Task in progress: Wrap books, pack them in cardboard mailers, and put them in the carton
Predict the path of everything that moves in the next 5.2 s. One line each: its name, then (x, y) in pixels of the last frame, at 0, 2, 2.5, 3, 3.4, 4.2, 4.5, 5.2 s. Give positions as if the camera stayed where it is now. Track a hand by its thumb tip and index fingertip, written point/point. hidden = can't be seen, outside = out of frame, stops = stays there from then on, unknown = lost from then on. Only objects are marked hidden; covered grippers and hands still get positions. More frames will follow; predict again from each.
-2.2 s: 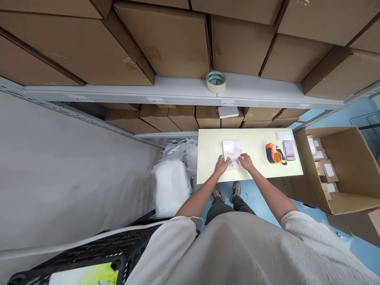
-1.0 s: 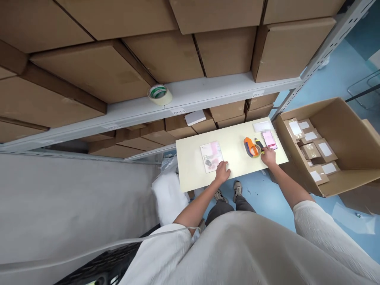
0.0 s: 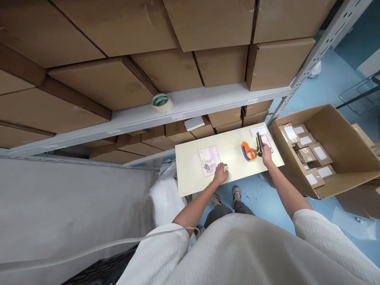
black and yellow utility knife: (259, 144) (190, 182) (187, 185) (192, 171) (209, 154) (223, 93) (229, 92) (229, 92)
left hand: (226, 171)/(227, 166) (181, 188)/(179, 178) (181, 189)/(179, 178) (190, 182)/(193, 174) (200, 172)/(204, 166) (213, 162)/(215, 158) (213, 163)/(214, 159) (208, 175)/(208, 167)
right hand: (261, 145)/(258, 143) (191, 185)/(195, 183) (191, 185)/(195, 187) (192, 173)/(200, 174) (208, 158)/(210, 156) (230, 96)/(226, 92) (223, 103)/(219, 102) (219, 161)/(221, 158)

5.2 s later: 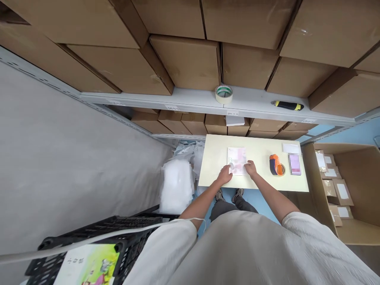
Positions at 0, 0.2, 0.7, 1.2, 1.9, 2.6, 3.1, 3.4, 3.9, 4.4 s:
pink and white book: (237, 161) (237, 161) (223, 158) (218, 161) (215, 153) (215, 149) stops
left hand: (231, 174)/(232, 166) (232, 175)/(232, 165) (220, 162)/(220, 158) (212, 166)/(208, 162) (211, 162)/(207, 155) (209, 158)/(208, 151) (210, 163)/(211, 156) (213, 173)/(213, 165) (202, 222)/(198, 212) outside
right hand: (245, 165)/(247, 162) (244, 162)/(246, 162) (229, 158)/(229, 161) (226, 165)/(227, 165) (223, 158)/(224, 158) (225, 154)/(225, 153) (232, 162)/(231, 161) (233, 167)/(232, 167) (214, 200)/(212, 199) outside

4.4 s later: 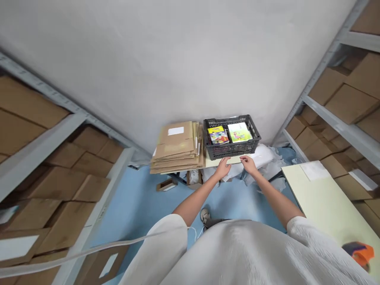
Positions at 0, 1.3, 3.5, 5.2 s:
small cardboard mailer box with white label: (175, 138) (174, 144) (165, 145) (312, 191)
left hand: (229, 165)/(232, 158) (159, 164)/(159, 158) (143, 160)/(142, 158) unknown
right hand: (241, 159)/(239, 158) (187, 156)/(188, 154) (179, 143)/(184, 136) (330, 220)/(335, 225)

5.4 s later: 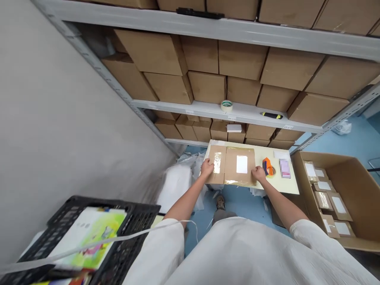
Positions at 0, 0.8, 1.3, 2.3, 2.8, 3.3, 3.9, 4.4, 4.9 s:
small cardboard mailer box with white label: (232, 165) (232, 159) (232, 160) (236, 154) (238, 150) (239, 150) (237, 151) (237, 152) (239, 156)
left hand: (214, 164)/(211, 158) (218, 152)/(217, 149) (218, 151)/(215, 149) unknown
right hand: (253, 170)/(254, 168) (248, 159)/(250, 156) (250, 156)/(254, 155) unknown

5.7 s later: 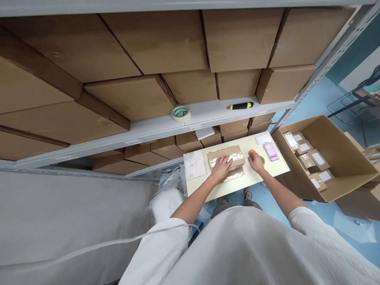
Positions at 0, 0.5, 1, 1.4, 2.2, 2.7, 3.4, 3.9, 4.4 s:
orange and blue tape dispenser: (254, 157) (256, 157) (253, 150) (239, 142) (234, 147) (231, 150) (225, 153) (223, 153) (220, 154)
left hand: (230, 168)/(234, 159) (232, 163)/(234, 157) (231, 163)/(233, 157) (224, 159)/(227, 152) (218, 147)/(216, 147) (223, 149)/(219, 148) (212, 155)/(204, 151) (204, 161)/(197, 158) (205, 160)/(199, 160)
right hand: (248, 157)/(248, 154) (252, 163)/(253, 162) (256, 154)/(255, 154) (246, 142)/(245, 145) unknown

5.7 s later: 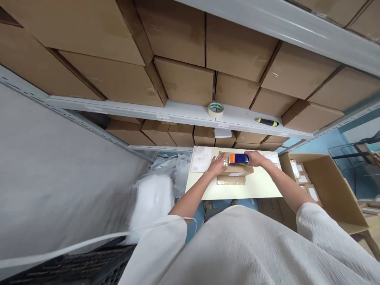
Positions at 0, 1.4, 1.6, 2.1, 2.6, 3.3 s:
orange and blue tape dispenser: (239, 158) (263, 165) (259, 164) (256, 163) (255, 162) (261, 168)
right hand: (247, 164)/(245, 159) (272, 169)/(268, 164) (268, 168)/(263, 162) (262, 167)/(259, 161) (259, 166)/(257, 161) (264, 169)/(263, 170)

